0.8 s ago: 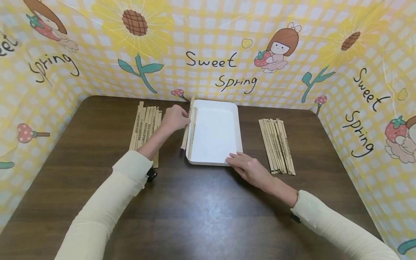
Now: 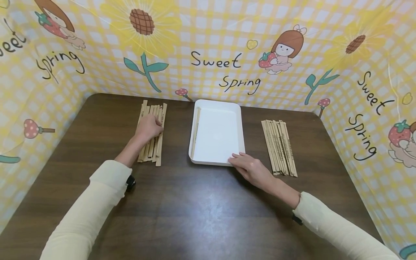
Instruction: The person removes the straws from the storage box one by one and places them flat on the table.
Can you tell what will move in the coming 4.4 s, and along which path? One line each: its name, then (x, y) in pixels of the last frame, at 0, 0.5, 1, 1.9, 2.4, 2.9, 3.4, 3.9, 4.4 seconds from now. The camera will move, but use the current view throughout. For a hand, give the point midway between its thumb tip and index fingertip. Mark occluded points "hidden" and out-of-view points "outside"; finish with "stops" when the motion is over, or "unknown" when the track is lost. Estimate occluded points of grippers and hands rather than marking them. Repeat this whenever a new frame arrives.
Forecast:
paper-wrapped straw: (196, 134) (196, 134) (196, 134) (197, 134) (204, 135) (206, 135) (202, 126) (183, 122) (166, 129)
left hand: (154, 130) (154, 130) (180, 122) (199, 130) (200, 131) (201, 131) (195, 123) (175, 120) (158, 126)

